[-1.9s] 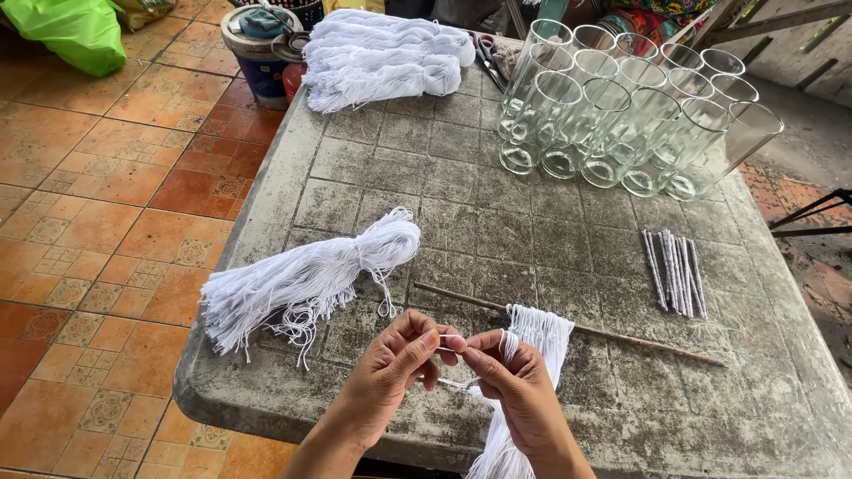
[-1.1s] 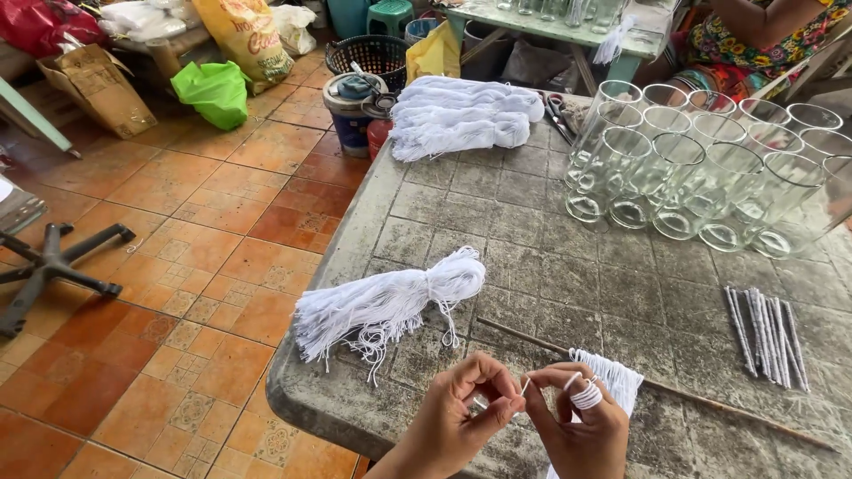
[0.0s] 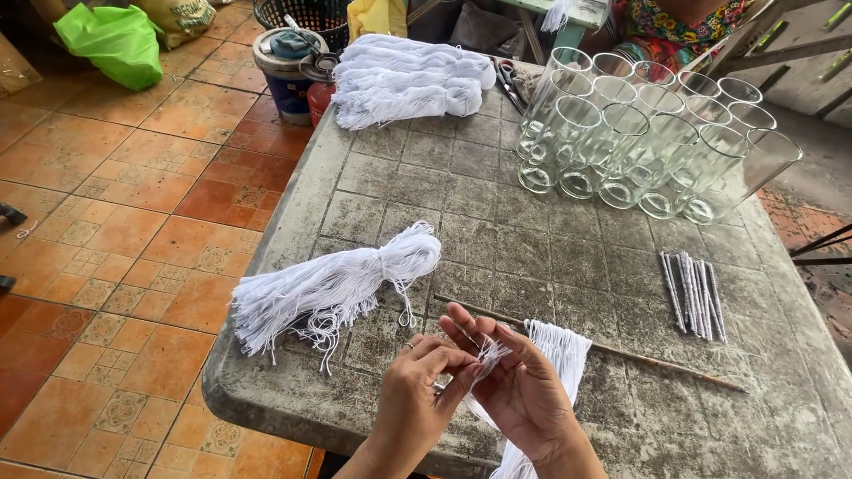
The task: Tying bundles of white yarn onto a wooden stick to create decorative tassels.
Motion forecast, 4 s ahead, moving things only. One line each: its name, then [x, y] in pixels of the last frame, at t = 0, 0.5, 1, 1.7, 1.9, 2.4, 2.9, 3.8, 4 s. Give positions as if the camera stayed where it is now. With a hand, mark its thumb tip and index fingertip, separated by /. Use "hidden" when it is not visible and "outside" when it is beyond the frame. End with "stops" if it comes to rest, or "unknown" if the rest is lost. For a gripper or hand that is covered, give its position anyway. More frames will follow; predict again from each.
small bunch of white yarn loops: [489, 357] [482, 360] [420, 371] [464, 413] [517, 368] [559, 340] [580, 341] [610, 351] [598, 349]
single white yarn strand: hidden hidden [379, 285] [432, 346] [417, 379] [482, 376] [466, 350] [458, 358] [457, 353]
left hand: [481, 369]/[475, 365] [458, 391]/[449, 388] [358, 273]/[362, 267] [369, 286]/[376, 272] [408, 297]/[433, 287] [439, 391]/[457, 358] [411, 352]/[422, 330] [379, 365]/[370, 363] [368, 353]/[362, 347]
right hand: [495, 329]/[477, 324] [528, 313]/[507, 305] [373, 298]/[390, 287] [467, 374]/[467, 369] [466, 396]/[458, 376] [546, 352]/[540, 344] [558, 347]/[550, 342] [581, 349]/[575, 341] [569, 351]/[562, 341]

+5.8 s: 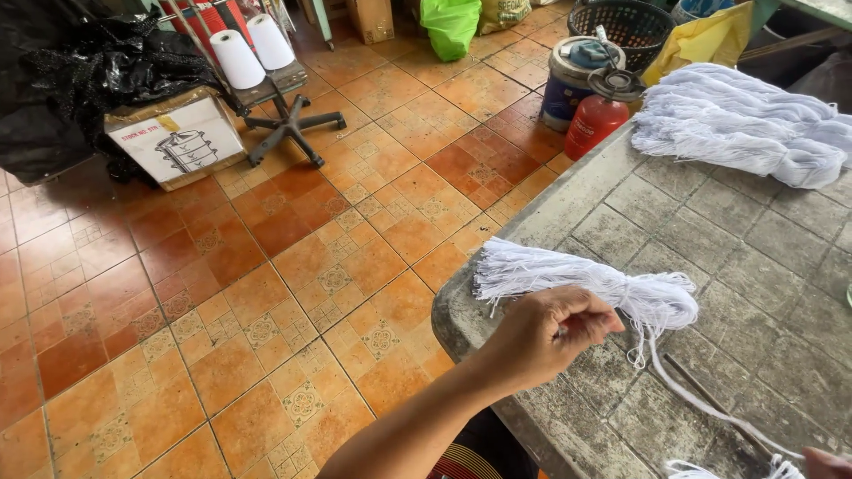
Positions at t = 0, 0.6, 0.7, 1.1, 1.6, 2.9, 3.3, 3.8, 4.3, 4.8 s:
small bunch of white yarn loops: hidden outside outside outside [716, 415] outside outside outside outside [754, 468]
single white yarn strand: [706, 408] [771, 440] [741, 442] [668, 425] [663, 393] [681, 454] [680, 464] [756, 457] [752, 449] [711, 451]
left hand: [607, 328]/[616, 326] [676, 379]/[671, 399] [647, 372]/[648, 381] [601, 379]/[598, 373] [642, 387]/[645, 381] [751, 442]/[733, 413] [725, 469]/[723, 448] [740, 456]/[733, 448] [750, 449]/[745, 447] [729, 425]/[721, 427]
right hand: [794, 437]/[788, 443] outside outside outside [664, 409]/[666, 406] [738, 465]/[733, 454] [759, 464]/[758, 458] [752, 460]/[775, 456] [757, 459]/[763, 451] [727, 452]/[716, 457]

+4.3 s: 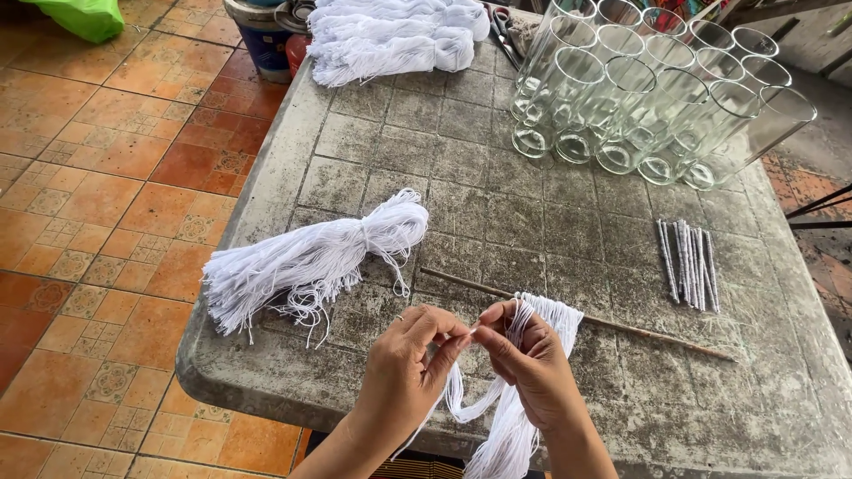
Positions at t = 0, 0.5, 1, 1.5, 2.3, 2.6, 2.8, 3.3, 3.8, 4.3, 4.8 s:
small bunch of white yarn loops: [514, 333] [485, 338] [496, 332] [486, 331] [499, 346] [490, 326] [497, 326] [476, 331] [502, 329] [563, 362] [682, 419]
single white yarn strand: [470, 333] [451, 351] [458, 342] [454, 350] [453, 325] [464, 328] [453, 332] [454, 322] hidden hidden hidden
left hand: [464, 338]/[459, 340] [446, 326]/[446, 328] [461, 334]/[452, 331] [454, 329]/[444, 324] [437, 323]/[425, 313] [462, 340]/[459, 333] [445, 330]/[444, 321] [446, 319]/[445, 309] [485, 355]/[481, 346] [527, 343]/[520, 339] [531, 307]/[532, 296]
right hand: [479, 334]/[484, 322] [464, 340]/[462, 348] [461, 337]/[459, 342] [462, 334]/[456, 336] [470, 332]/[473, 335] [467, 337]/[455, 314] [465, 326]/[465, 331] [456, 337]/[445, 338] [558, 289]/[480, 278] [598, 399]/[587, 402] [707, 417]/[684, 404]

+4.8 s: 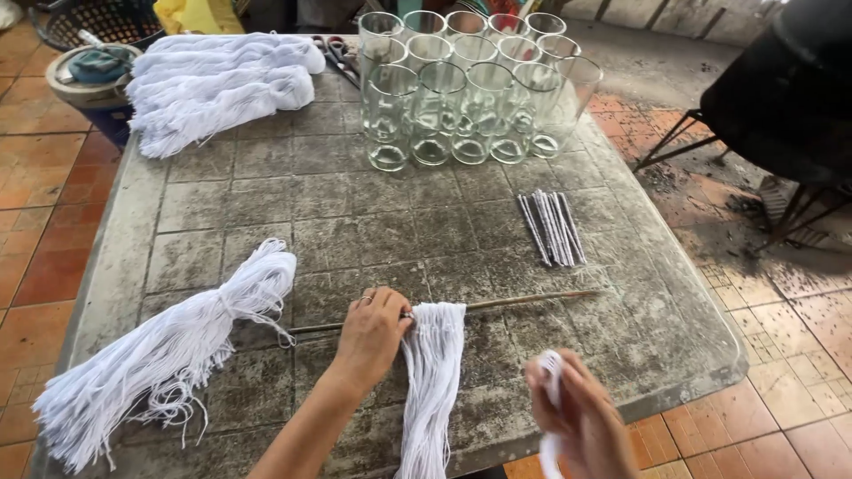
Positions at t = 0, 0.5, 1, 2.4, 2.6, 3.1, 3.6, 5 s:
wooden stick with hanging white yarn: [446, 309] [338, 354] [326, 358] [472, 320] [482, 326] stops
large tied bundle of white yarn: [170, 343] [170, 343] [170, 343] [170, 343] [170, 343] [156, 351] [127, 358] [123, 361]
small bunch of white yarn loops: [550, 386] [533, 368] [520, 364] hidden hidden hidden hidden hidden
left hand: [409, 321]/[407, 311] [298, 375]/[277, 364] [287, 379]/[262, 371] [404, 319]/[405, 310] [285, 308]/[299, 284] [228, 328]/[230, 300] [211, 331]/[220, 318] [214, 345]/[212, 348]
right hand: [567, 376]/[550, 370] [562, 327]/[540, 327] [552, 318]/[516, 322] [449, 461]/[436, 454] [423, 440]/[425, 422] [319, 346]/[335, 321] [249, 373]/[262, 360] [251, 330]/[260, 328]

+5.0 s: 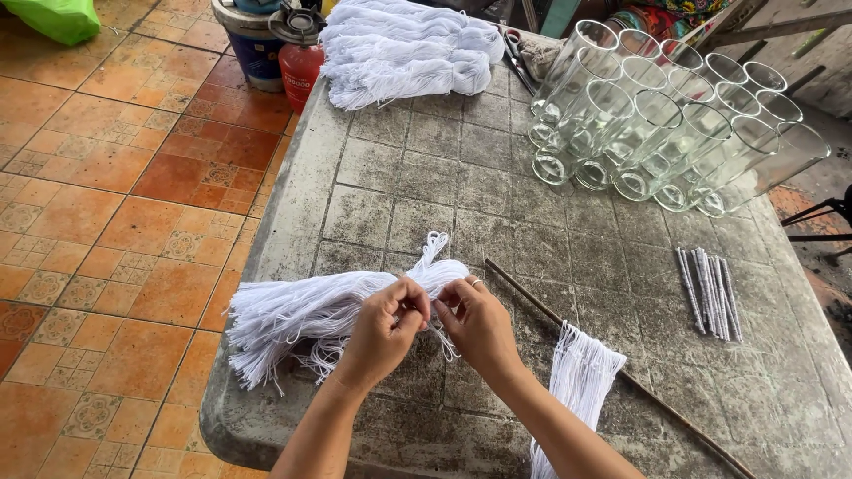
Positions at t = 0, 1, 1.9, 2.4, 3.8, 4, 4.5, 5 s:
large tied bundle of white yarn: [343, 303] [362, 303] stops
single white yarn strand: [439, 326] [558, 424] [498, 380] [517, 385] [513, 409] [518, 413] [538, 412] [538, 417]
left hand: [418, 314]/[425, 318] [492, 327]/[509, 313] [396, 384]/[400, 364] [448, 409]/[458, 390] [500, 410]/[481, 399] [517, 406]/[510, 398] [544, 417]/[542, 411] [544, 418]/[537, 420]
right hand: [435, 306]/[442, 307] [578, 406]/[577, 404] [601, 364]/[594, 358] [611, 367]/[601, 358] [518, 421]/[514, 388] [519, 432]/[510, 419] [527, 430]/[518, 426] [523, 432]/[514, 428]

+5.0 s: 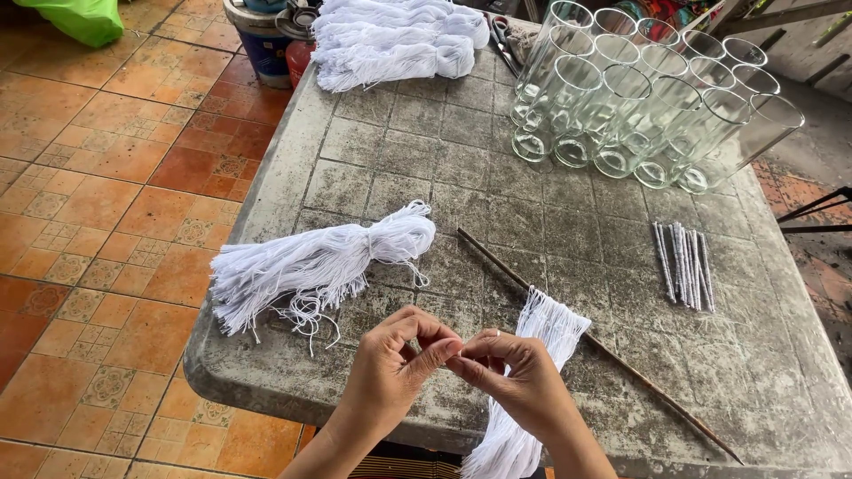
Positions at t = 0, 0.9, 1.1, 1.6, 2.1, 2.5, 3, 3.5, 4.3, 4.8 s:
single white yarn strand: [461, 350] [449, 401] [446, 383] [427, 350] [426, 377] [476, 338] [472, 336] [469, 338] [463, 339] [457, 330]
left hand: [456, 344]/[456, 350] [447, 360]/[443, 350] [436, 357]/[438, 342] [447, 358]/[446, 353] [454, 352]/[448, 340] [476, 354]/[469, 347] [472, 346]/[470, 338] [460, 339]/[459, 344] stops
right hand: [450, 366]/[446, 365] [442, 371]/[436, 352] [446, 352]/[442, 345] [454, 359]/[447, 351] [470, 350]/[467, 340] [475, 343]/[475, 333] [481, 340]/[473, 340] [479, 328]/[481, 344] [470, 335]/[473, 349] [466, 343]/[469, 351]

